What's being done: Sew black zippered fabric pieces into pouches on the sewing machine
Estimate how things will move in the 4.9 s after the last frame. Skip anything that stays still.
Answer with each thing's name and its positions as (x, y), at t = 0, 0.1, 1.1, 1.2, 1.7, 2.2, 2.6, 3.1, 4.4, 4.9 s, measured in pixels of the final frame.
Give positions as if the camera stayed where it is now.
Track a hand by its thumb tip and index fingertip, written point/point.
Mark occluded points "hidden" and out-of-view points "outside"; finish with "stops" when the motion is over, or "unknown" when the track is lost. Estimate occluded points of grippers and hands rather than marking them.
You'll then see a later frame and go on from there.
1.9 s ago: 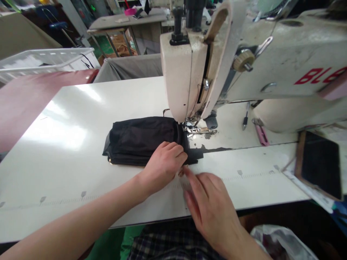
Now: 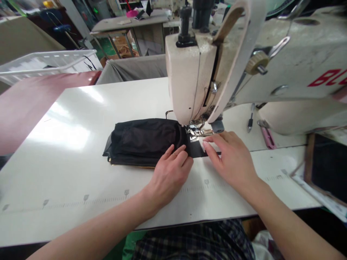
black zippered fabric pouch: (147, 142) (147, 141) (147, 145) (146, 146) (148, 148) (148, 147) (147, 148) (147, 147) (146, 137) (147, 134)
left hand: (186, 160)/(187, 165) (182, 159)/(189, 164) (185, 162)/(190, 166) (185, 163)/(189, 165) (189, 171)/(193, 162) (189, 174)/(193, 162) (188, 174)/(193, 162) (188, 173)/(192, 162) (188, 159)/(189, 150) (187, 155)/(191, 143)
right hand: (203, 144)/(204, 143) (208, 155)/(208, 147) (204, 170)/(201, 155) (208, 174)/(203, 159) (198, 169)/(196, 152) (199, 170)/(190, 148) (199, 165)/(192, 149) (196, 164)/(188, 151) (193, 158)/(187, 141) (204, 150)/(196, 142)

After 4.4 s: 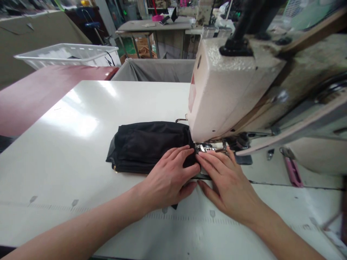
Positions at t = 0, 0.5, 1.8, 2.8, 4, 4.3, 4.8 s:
black zippered fabric pouch: (152, 146) (153, 143) (154, 132) (153, 131) outside hidden (149, 188)
left hand: (195, 182)/(197, 170) (194, 176)/(201, 162) (193, 160)/(196, 151) (185, 157)/(196, 149) (116, 258)/(153, 193) unknown
right hand: (201, 181)/(197, 159) (215, 174)/(206, 162) (211, 172)/(205, 158) (213, 171)/(206, 160) (180, 194)/(177, 202) (226, 254)/(207, 218) (193, 191)/(183, 183)

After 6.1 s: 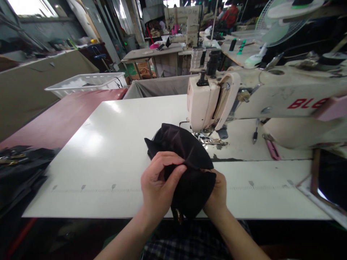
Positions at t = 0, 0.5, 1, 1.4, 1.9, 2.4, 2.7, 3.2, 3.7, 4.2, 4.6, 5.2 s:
black zippered fabric pouch: (185, 168) (181, 164) (165, 160) (172, 161) (171, 158) (163, 158) (166, 166) (170, 165) (139, 168) (175, 161) (178, 154) (178, 150)
left hand: (182, 165)/(183, 164) (165, 154)/(170, 161) (143, 142)/(149, 150) (153, 156)/(155, 154) (151, 158)/(157, 161) (144, 160)/(148, 158) (143, 159)/(150, 161) (152, 158)/(158, 160) (158, 145)/(153, 151) (188, 144)/(188, 145) (193, 139)/(192, 138) (193, 137)/(195, 133)
right hand: (192, 168)/(192, 185) (185, 162)/(188, 165) (190, 146)/(191, 137) (197, 145)/(191, 150) (194, 145)/(190, 148) (183, 154)/(178, 158) (184, 154)/(184, 163) (183, 153)/(180, 156) (159, 166)/(163, 163) (200, 172)/(192, 162) (201, 171)/(196, 154) (202, 171)/(195, 156)

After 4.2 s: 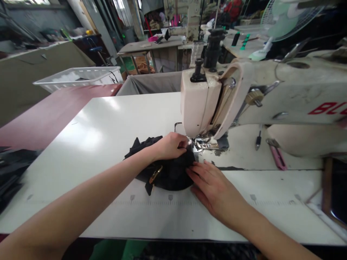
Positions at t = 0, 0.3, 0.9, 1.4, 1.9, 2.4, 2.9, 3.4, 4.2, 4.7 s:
black zippered fabric pouch: (167, 169) (170, 161) (171, 156) (169, 142) (164, 131) (123, 128) (117, 166) (159, 168) (151, 180) (149, 192)
left hand: (183, 150)/(183, 151) (188, 143)/(188, 142) (189, 141)/(191, 136) unknown
right hand: (194, 184)/(186, 171) (195, 182)/(191, 162) (197, 182)/(190, 164) (196, 176)/(188, 156) (195, 177)/(189, 157) (190, 179)/(184, 156) (161, 176)/(158, 186) (171, 179)/(165, 167) (188, 174)/(191, 173) (180, 173)/(172, 178)

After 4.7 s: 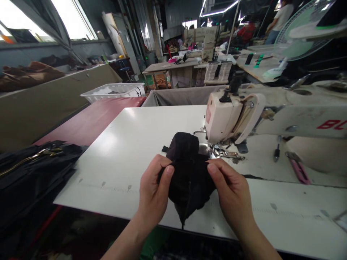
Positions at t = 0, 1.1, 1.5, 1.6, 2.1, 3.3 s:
black zippered fabric pouch: (187, 177) (190, 182) (175, 188) (158, 184) (183, 172) (186, 160)
left hand: (171, 165)/(174, 175) (175, 177)/(178, 183) (168, 166)/(168, 170) (172, 157)/(167, 163) (207, 155)/(204, 155) (205, 141)/(205, 140)
right hand: (210, 166)/(203, 170) (200, 173)/(202, 182) (191, 179)/(190, 185) (184, 180)/(182, 187) (214, 180)/(206, 171) (216, 176)/(210, 160)

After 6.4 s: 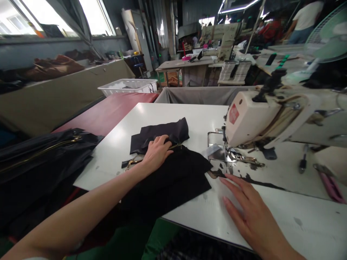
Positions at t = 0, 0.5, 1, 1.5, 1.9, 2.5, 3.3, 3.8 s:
black zippered fabric piece: (163, 168) hidden hidden (216, 185) (213, 182) (215, 189) (201, 180) (217, 165)
left hand: (172, 149)/(171, 147) (147, 161)/(157, 165) (200, 167)/(198, 171) (209, 172)/(202, 173) (209, 172)/(205, 177) (211, 176)/(208, 179) (216, 171)/(213, 170) (226, 159)/(223, 159)
right hand: (224, 198)/(220, 179) (188, 191)/(183, 191) (209, 175)/(211, 179) (215, 174)/(219, 180) (215, 176)/(226, 178) (214, 179)/(213, 177) (214, 175)/(220, 168) (238, 178)/(229, 167)

